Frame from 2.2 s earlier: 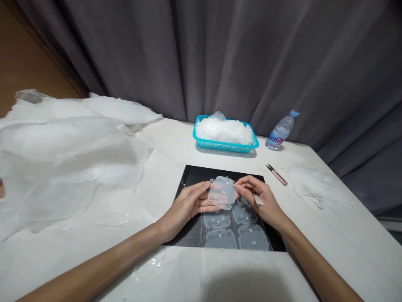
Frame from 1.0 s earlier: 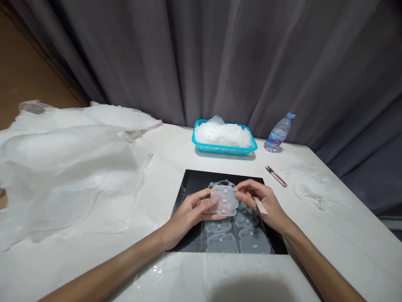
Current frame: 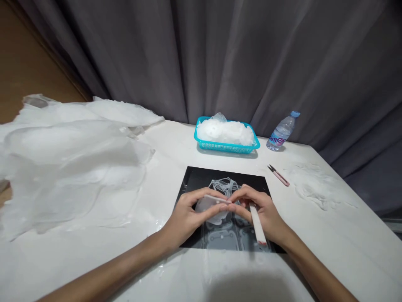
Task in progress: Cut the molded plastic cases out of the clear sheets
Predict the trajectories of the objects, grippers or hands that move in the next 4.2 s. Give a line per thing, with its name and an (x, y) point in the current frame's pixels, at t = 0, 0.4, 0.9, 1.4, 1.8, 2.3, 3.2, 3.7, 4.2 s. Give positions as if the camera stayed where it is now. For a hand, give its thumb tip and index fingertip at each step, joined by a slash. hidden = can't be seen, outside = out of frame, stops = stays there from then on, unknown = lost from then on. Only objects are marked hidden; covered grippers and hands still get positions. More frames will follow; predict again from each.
translucent plastic case: (215, 207) (214, 207) (215, 209) (212, 210) (213, 215) (213, 218) (212, 218) (212, 217) (212, 215)
white craft knife: (257, 223) (241, 198) (236, 194) stops
pink thread snips: (279, 175) (279, 175) (276, 171) (238, 202) (239, 204) (237, 203) (236, 203) (236, 203) (260, 174)
left hand: (226, 206)/(225, 203) (222, 211)/(228, 209) (215, 211)/(224, 211) (216, 211)/(219, 210) (216, 212)/(221, 214) (214, 213)/(221, 215) (215, 213)/(222, 214) stops
right hand: (230, 206)/(230, 203) (250, 189)/(250, 185) (279, 171)/(277, 174) (243, 201)/(235, 207) (248, 205)/(236, 212) (246, 208)/(232, 209) (245, 208)/(229, 204) (244, 210)/(231, 209) (264, 174)/(258, 179)

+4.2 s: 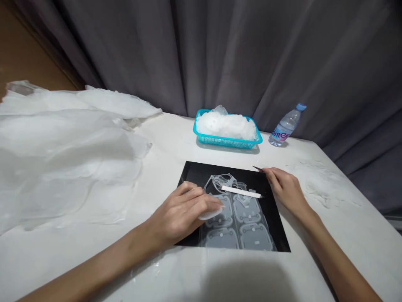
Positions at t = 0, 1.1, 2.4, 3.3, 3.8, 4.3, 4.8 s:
translucent plastic case: (211, 213) (209, 212) (216, 219) (213, 219) (214, 218) (267, 168) hidden
pink thread snips: (262, 170) (267, 169) (285, 176) stops
left hand: (215, 209)/(221, 210) (219, 214)/(222, 209) (218, 216)/(227, 218) (219, 220)/(226, 218) (219, 219)/(224, 218) (227, 224)/(226, 196) (221, 221)/(225, 194)
right hand: (266, 170)/(260, 176) (267, 171)/(270, 171) (232, 216)/(230, 220) (230, 227)/(231, 223) (230, 226)/(228, 221) (284, 166)/(285, 168) (261, 186)/(263, 182)

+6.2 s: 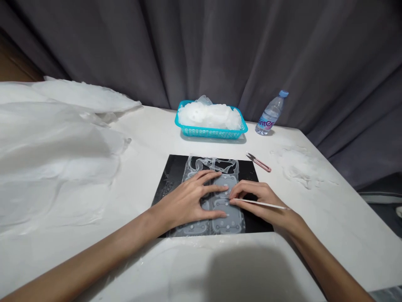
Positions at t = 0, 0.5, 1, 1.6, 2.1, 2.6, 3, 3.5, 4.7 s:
translucent plastic case: (225, 185) (225, 185) (225, 185) (225, 185) (225, 185) (223, 180) (228, 170) (211, 199) (212, 198)
clear molded plastic sheet: (211, 197) (211, 197) (211, 197) (211, 197) (211, 197) (212, 196) (212, 198) (216, 208) (216, 208)
white craft knife: (261, 204) (262, 207) (260, 212) (260, 210) (261, 213) (263, 200) (280, 187) (262, 196) (248, 197)
left hand: (226, 218)/(229, 188) (226, 217)/(228, 187) (227, 216)/(227, 186) (228, 216)/(226, 186) (226, 216)/(227, 186) (226, 200)/(219, 172) (220, 186)/(214, 176) (217, 185)/(212, 186) (213, 186)/(211, 183)
right hand: (234, 202)/(233, 204) (236, 201)/(235, 206) (234, 204)/(231, 206) (233, 203)/(232, 205) (236, 204)/(233, 205) (235, 180)/(229, 182) (242, 172)/(235, 173) (240, 172)/(227, 181) (224, 189)/(220, 190)

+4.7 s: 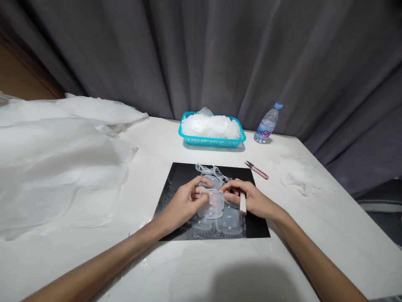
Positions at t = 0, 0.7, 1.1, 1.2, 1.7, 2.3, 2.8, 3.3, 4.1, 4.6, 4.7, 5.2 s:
translucent plastic case: (206, 189) (206, 189) (206, 189) (206, 189) (206, 189) (206, 189) (206, 189) (206, 189) (206, 189) (213, 175) (205, 187) (204, 205)
clear molded plastic sheet: (218, 212) (221, 206) (212, 208) (212, 208) (212, 208) (212, 208) (212, 208) (212, 208) (212, 208) (210, 202) (207, 206) (213, 211)
white craft knife: (243, 202) (255, 192) (244, 206) (245, 203) (247, 205) (247, 134) (230, 204) (230, 211) (231, 218) (248, 189) (245, 203) (220, 198)
left hand: (213, 192)/(211, 189) (216, 191)/(212, 190) (217, 193)/(210, 190) (217, 193)/(210, 190) (215, 196)/(213, 190) (202, 208)/(208, 187) (202, 213)/(208, 183) (203, 214)/(209, 185) (203, 212)/(208, 178) (202, 190)/(197, 187) (199, 175)/(198, 195) (207, 196)/(198, 192)
right hand: (223, 195)/(220, 196) (241, 176)/(235, 175) (219, 195)/(219, 197) (221, 193)/(222, 195) (226, 188)/(225, 191) (234, 118)/(228, 133) (208, 203)/(207, 204) (210, 205)/(207, 208) (208, 198)/(199, 196) (222, 178)/(215, 177) (214, 193)/(204, 190) (206, 183)/(205, 193)

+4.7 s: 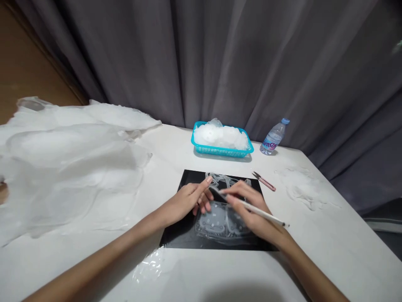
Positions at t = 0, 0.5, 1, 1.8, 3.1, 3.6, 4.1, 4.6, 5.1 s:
translucent plastic case: (217, 194) (215, 212) (215, 213) (229, 220) (225, 202) (220, 194) (221, 199) stops
clear molded plastic sheet: (226, 212) (228, 218) (232, 214) (233, 210) (236, 212) stops
white craft knife: (261, 212) (233, 206) (231, 185) (234, 190) (262, 221) (258, 213) (261, 221) (258, 219) (259, 218)
left hand: (215, 182)/(211, 201) (221, 202)/(212, 199) (218, 207)/(217, 205) (228, 226)/(229, 232) (223, 195)/(215, 199) (222, 193)/(215, 187) (222, 198)/(218, 197) (224, 193)/(226, 190) (222, 192)/(224, 192)
right hand: (230, 200)/(220, 197) (220, 190)/(218, 200) (230, 181)/(230, 184) (232, 183)/(232, 189) (239, 200)/(238, 196) (236, 198)/(235, 196) (238, 199)/(239, 199) (236, 201)/(230, 193) (236, 201)/(235, 199)

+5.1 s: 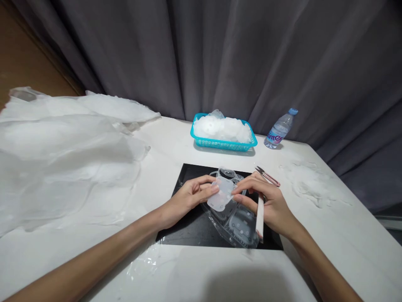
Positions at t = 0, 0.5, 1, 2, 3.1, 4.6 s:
translucent plastic case: (220, 194) (220, 194) (218, 196) (212, 201) (213, 194) (214, 195)
white craft knife: (260, 217) (261, 218) (262, 226) (233, 203) stops
pink thread snips: (269, 176) (269, 176) (269, 176) (266, 171) (228, 189) (231, 191)
left hand: (221, 188)/(223, 187) (222, 193)/(219, 186) (226, 205)/(219, 191) (228, 206)/(215, 195) (219, 189)/(216, 189) (220, 192)/(218, 190)
right hand: (235, 198)/(234, 195) (235, 199)/(234, 196) (234, 204)/(234, 195) (269, 173)/(267, 176) (232, 199)/(221, 184) (235, 196)/(226, 180)

